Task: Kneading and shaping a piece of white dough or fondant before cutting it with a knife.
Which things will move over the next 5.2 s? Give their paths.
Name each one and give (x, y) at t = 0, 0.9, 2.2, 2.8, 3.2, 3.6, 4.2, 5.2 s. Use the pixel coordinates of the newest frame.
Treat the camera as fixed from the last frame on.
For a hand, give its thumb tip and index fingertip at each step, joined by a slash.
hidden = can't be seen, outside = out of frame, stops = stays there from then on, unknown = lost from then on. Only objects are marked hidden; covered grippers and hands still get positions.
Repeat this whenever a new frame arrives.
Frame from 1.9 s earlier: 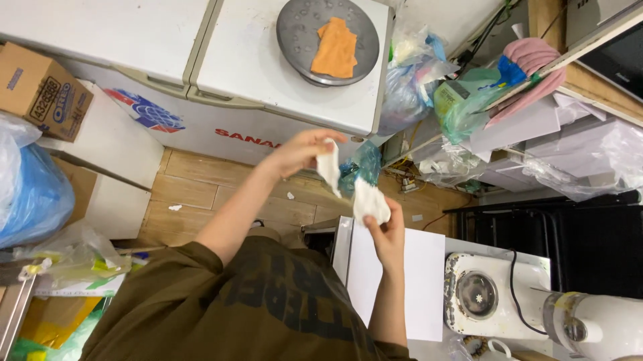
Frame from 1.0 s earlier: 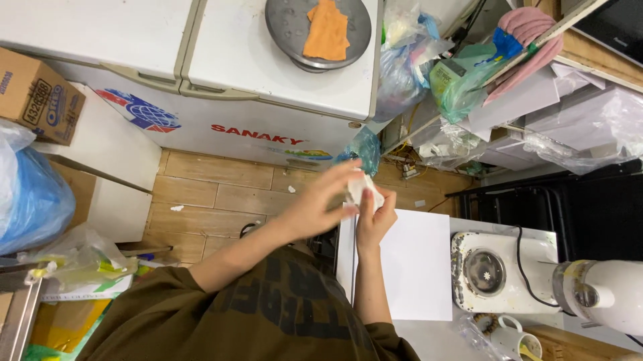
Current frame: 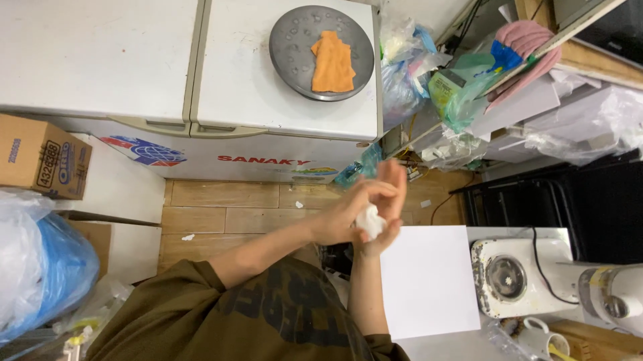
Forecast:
white dough: (370, 221) (445, 302) (472, 287) (458, 262) (448, 242) (449, 253) (460, 263) (475, 254)
left hand: (368, 239)/(391, 193) (441, 351)/(476, 254) (472, 295)/(493, 226) (452, 299)/(471, 218) (419, 238)/(434, 185) (431, 260)/(446, 248) (438, 249)/(443, 234) (427, 288)/(443, 247)
right hand: (400, 222)/(401, 167) (415, 351)/(442, 262) (521, 325)/(527, 236) (512, 271)/(498, 210) (482, 236)/(460, 222) (513, 241)/(485, 246) (469, 272)/(473, 260) (541, 274)/(521, 233)

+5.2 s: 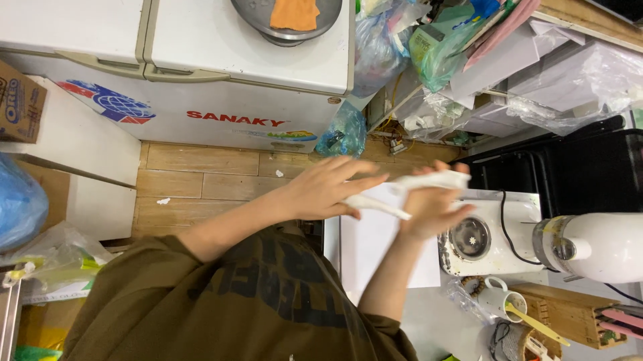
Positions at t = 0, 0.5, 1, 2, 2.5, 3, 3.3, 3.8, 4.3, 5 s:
white dough: (412, 188) (367, 179) (374, 190) (346, 195) (358, 191) (375, 182) (355, 167) (381, 181) (363, 190) (354, 186)
left hand: (361, 222)/(379, 180) (364, 193)/(359, 145) (367, 204)/(360, 185) (361, 160)/(378, 139) (317, 197)/(369, 200) (379, 165)/(395, 139) (375, 123)/(385, 76) (361, 188)/(385, 121) (351, 162)/(390, 133) (368, 184)/(362, 182)
right hand: (477, 207)/(462, 168) (406, 165)/(395, 151) (420, 167)/(394, 178) (348, 206)/(339, 165) (342, 203)/(333, 165) (391, 159)/(426, 131) (370, 198)/(394, 150) (423, 192)/(395, 129) (412, 176)/(351, 145) (402, 170)/(362, 137)

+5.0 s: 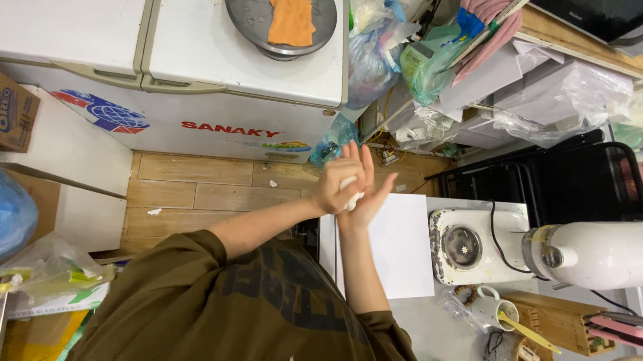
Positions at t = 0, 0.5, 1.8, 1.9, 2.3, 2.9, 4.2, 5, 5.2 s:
white dough: (352, 194) (370, 174) (356, 163) (372, 160) (400, 183) (334, 165) (345, 195) (338, 201) (336, 203)
left hand: (366, 192)/(360, 190) (366, 178)/(372, 130) (347, 130)/(358, 162) (350, 145)/(372, 150) (342, 169)/(351, 153) (353, 176)/(354, 162) (344, 187)/(357, 177) (340, 183)/(351, 181) (340, 191)/(354, 188)
right hand: (399, 178)/(359, 146) (387, 169)/(376, 161) (353, 192)/(395, 168) (348, 188)/(383, 157) (395, 168)/(395, 171) (390, 180)/(368, 166) (391, 188)/(344, 156) (373, 184)/(329, 169) (354, 185)/(334, 157)

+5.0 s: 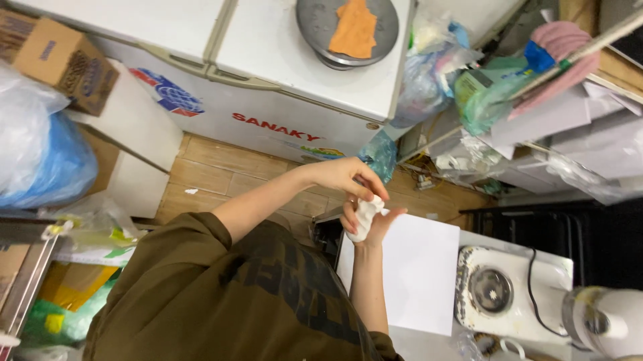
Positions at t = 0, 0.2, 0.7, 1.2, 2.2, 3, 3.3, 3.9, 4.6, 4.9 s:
white dough: (366, 217) (364, 218) (371, 206) (375, 203) (378, 210) (395, 216) (394, 222) (389, 207) (383, 196) (379, 197)
left hand: (372, 199)/(383, 199) (370, 207)/(385, 207) (379, 167)/(397, 161) (379, 175)/(396, 141) (403, 191)/(395, 121) (370, 194)/(395, 149) (391, 209)/(407, 161) (396, 180)/(407, 139) (401, 188)/(403, 148) (404, 177)/(414, 144)
right hand: (404, 207)/(363, 184) (385, 205)/(370, 172) (399, 200)/(383, 171) (380, 211)/(411, 181) (372, 213)/(397, 185) (400, 248)/(404, 178) (405, 237)/(404, 178) (407, 197)/(416, 164) (402, 214)/(416, 174) (387, 191)/(408, 171)

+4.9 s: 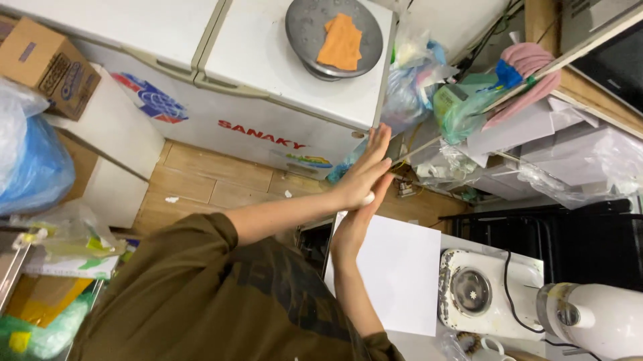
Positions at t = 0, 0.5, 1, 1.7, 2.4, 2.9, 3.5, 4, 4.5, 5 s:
white dough: (367, 199) (371, 197) (374, 196) (392, 201) (376, 176) (368, 173) (393, 196) (389, 178) (389, 201) (383, 192)
left hand: (391, 179)/(399, 147) (394, 182)/(385, 142) (374, 183)/(382, 153) (374, 173)/(381, 147) (390, 163)/(382, 131) (375, 162)/(388, 175) (368, 163)/(379, 173) (386, 188)/(386, 169) (386, 183)/(393, 158) (394, 185)/(394, 154)
right hand: (374, 192)/(393, 173) (387, 212)/(379, 175) (416, 199)/(394, 166) (380, 191)/(385, 166) (407, 197)/(395, 161) (385, 194)/(378, 171) (385, 195)/(367, 172) (407, 188)/(404, 162) (387, 213)/(389, 177) (397, 196)/(389, 170)

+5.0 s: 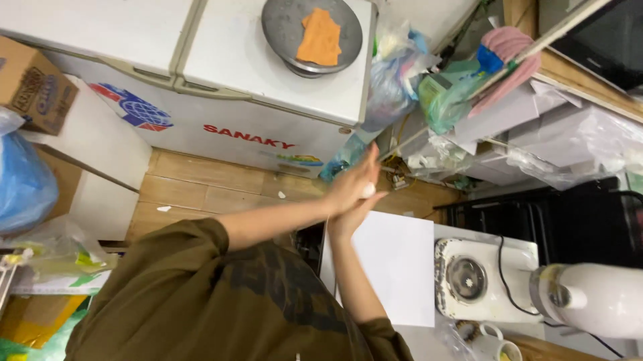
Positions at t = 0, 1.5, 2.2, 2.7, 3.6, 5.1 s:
white dough: (368, 191) (362, 186) (355, 170) (348, 169) (338, 169) hidden
left hand: (377, 183)/(375, 152) (367, 164)/(381, 145) (356, 150)/(366, 133) (363, 175)/(367, 141) (337, 131)/(345, 115) (385, 238)/(397, 223)
right hand: (381, 194)/(372, 168) (390, 176)/(385, 164) (433, 202)/(407, 201) (389, 187)/(389, 150) (333, 163)/(345, 143) (390, 232)/(403, 223)

